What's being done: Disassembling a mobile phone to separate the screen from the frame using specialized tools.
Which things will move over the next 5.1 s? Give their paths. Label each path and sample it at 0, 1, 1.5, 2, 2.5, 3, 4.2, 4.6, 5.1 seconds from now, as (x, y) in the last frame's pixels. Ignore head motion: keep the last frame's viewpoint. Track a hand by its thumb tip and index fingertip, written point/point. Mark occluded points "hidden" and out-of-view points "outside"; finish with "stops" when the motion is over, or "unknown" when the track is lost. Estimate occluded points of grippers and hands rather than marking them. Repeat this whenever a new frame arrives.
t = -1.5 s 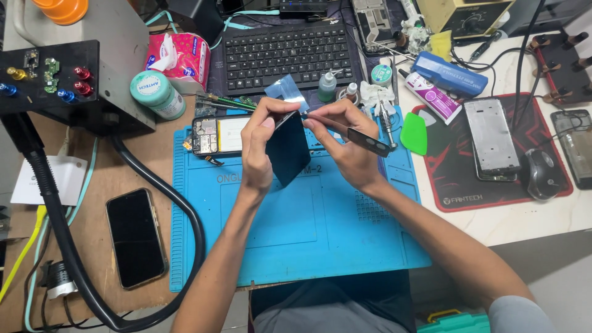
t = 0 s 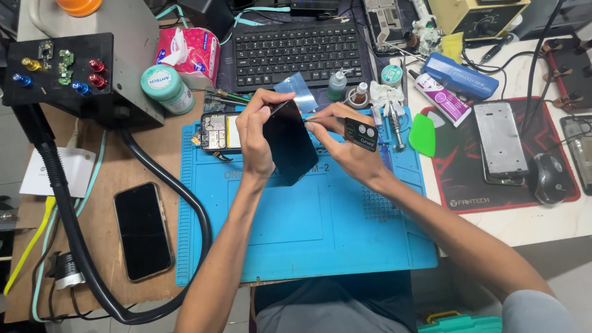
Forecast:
thin metal pry tool with black label: (345, 130) (370, 127) (349, 125) (344, 125) (343, 125) (344, 142) (338, 130) (342, 129) (341, 126)
right hand: (308, 122)/(306, 126) (327, 130)/(327, 133) (309, 119)/(306, 111) (302, 113)/(302, 102) (304, 110)/(299, 105) (312, 131)/(307, 130) (307, 123)/(302, 113) (307, 114)/(304, 107) (306, 112)/(303, 109)

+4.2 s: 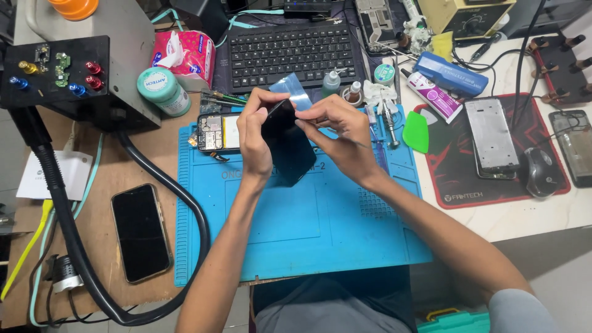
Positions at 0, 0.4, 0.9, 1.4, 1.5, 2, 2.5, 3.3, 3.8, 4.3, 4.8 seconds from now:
thin metal pry tool with black label: (333, 127) (337, 126) (336, 123) (342, 136) (340, 134) (346, 150) (350, 143) (340, 124) (336, 126) (336, 131) (341, 143)
right hand: (302, 121)/(298, 111) (302, 112)/(299, 105) (302, 109)/(298, 107) (308, 123)/(305, 126) (307, 124)/(305, 127) (314, 140)/(311, 146) (328, 144)/(326, 145) (301, 113)/(300, 105) (299, 109)/(296, 103) (302, 122)/(299, 122) (311, 136)/(309, 141)

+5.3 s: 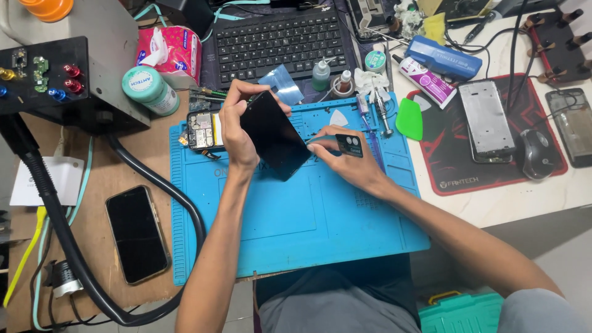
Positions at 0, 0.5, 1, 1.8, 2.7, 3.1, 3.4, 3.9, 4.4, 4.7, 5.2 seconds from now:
thin metal pry tool with black label: (339, 143) (334, 129) (335, 117) (324, 119) (342, 147) (342, 134) (371, 98) (339, 107) (325, 105) (321, 114) (339, 94)
left hand: (244, 103)/(271, 94) (249, 105)/(277, 96) (250, 107)/(278, 97) (254, 110)/(281, 99) (256, 105)/(286, 95) (254, 109)/(281, 100) (252, 107)/(280, 97) (247, 108)/(276, 97) (243, 107)/(273, 93) (243, 107)/(272, 93) (271, 98)/(279, 94)
right hand: (311, 142)/(311, 149) (312, 134)/(313, 138) (292, 109)/(292, 100) (289, 104)/(286, 101) (312, 141)/(311, 145) (314, 141)/(313, 144) (333, 113)/(329, 115) (298, 106)/(297, 93) (282, 104)/(281, 92) (281, 105)/(279, 92) (296, 97)/(291, 86)

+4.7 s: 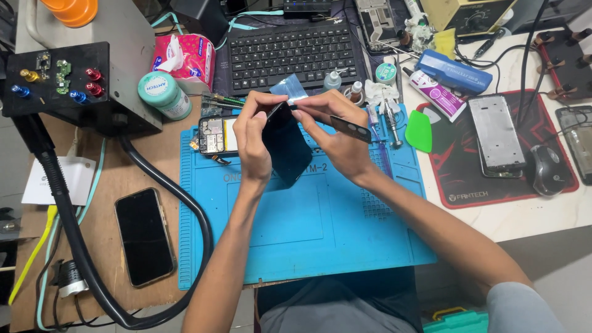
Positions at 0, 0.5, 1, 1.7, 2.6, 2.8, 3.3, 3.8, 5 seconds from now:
thin metal pry tool with black label: (335, 123) (353, 103) (353, 111) (372, 108) (344, 126) (339, 129) (334, 133) (345, 152) (345, 125)
left hand: (258, 114)/(287, 101) (287, 105)/(294, 102) (300, 112)/(297, 110) (297, 114)/(303, 86) (281, 104)/(299, 98) (282, 105)/(298, 100) (273, 100)/(289, 98) (277, 100)/(293, 98) (277, 105)/(294, 101)
right hand: (296, 113)/(294, 100) (310, 105)/(306, 95) (306, 111)/(306, 98) (328, 100)/(325, 91) (305, 112)/(304, 102) (304, 112)/(300, 106) (302, 120)/(298, 119) (314, 141)/(310, 143) (302, 116)/(303, 110)

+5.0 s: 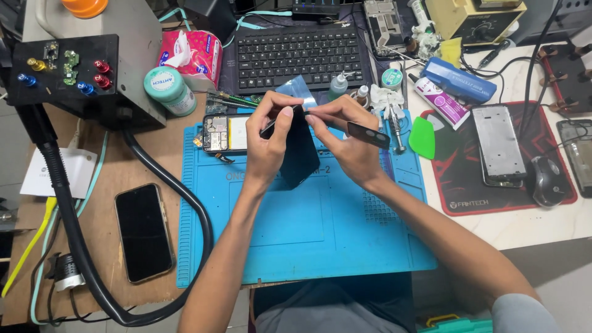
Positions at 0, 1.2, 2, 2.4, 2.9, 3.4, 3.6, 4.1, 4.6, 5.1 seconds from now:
black phone screen assembly: (294, 146) (288, 143) (282, 143) (285, 142) (287, 145) (287, 146) (289, 146) (286, 144) stops
thin metal pry tool with black label: (352, 129) (333, 132) (339, 146) (355, 132) (351, 131) (341, 127) (338, 128) (337, 139) (340, 146) (342, 136)
left hand: (286, 106)/(302, 103) (277, 101)/(291, 99) (274, 98)/(290, 98) (276, 98)/(291, 99) (278, 102)/(292, 101) (281, 105)/(296, 102) (282, 105)/(297, 103) (272, 100)/(287, 98) (271, 97)/(286, 96) (266, 96)/(283, 94)
right hand: (309, 118)/(310, 112) (303, 121)/(300, 120) (309, 140)/(308, 147) (321, 134)/(321, 134) (309, 118)/(311, 109) (300, 113)/(300, 104) (301, 112)/(299, 107) (300, 125)/(299, 122) (308, 140)/(308, 143) (311, 146)/(310, 141)

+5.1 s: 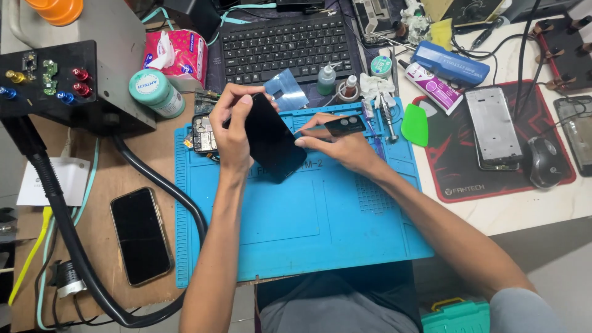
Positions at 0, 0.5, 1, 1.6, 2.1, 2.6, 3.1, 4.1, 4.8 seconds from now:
black phone screen assembly: (270, 138) (269, 137) (270, 140) (270, 137) (272, 141) (269, 143) (269, 153) (269, 162) (268, 140)
thin metal pry tool with black label: (332, 129) (332, 127) (334, 120) (333, 136) (329, 130) (328, 117) (327, 132) (319, 145) (326, 122)
left hand: (248, 94)/(266, 90) (240, 94)/(258, 88) (238, 93)/(255, 88) (231, 94)/(248, 87) (244, 97)/(260, 91) (235, 96)/(255, 94) (237, 104)/(252, 104) (237, 114)/(250, 116) (250, 96)/(255, 95)
right hand: (301, 140)/(300, 136) (304, 138)/(303, 137) (304, 137)/(302, 133) (303, 134)/(302, 133) (299, 137)/(297, 134) (298, 143)/(300, 142) (298, 162)/(301, 157) (292, 175)/(293, 172) (292, 136)/(294, 132)

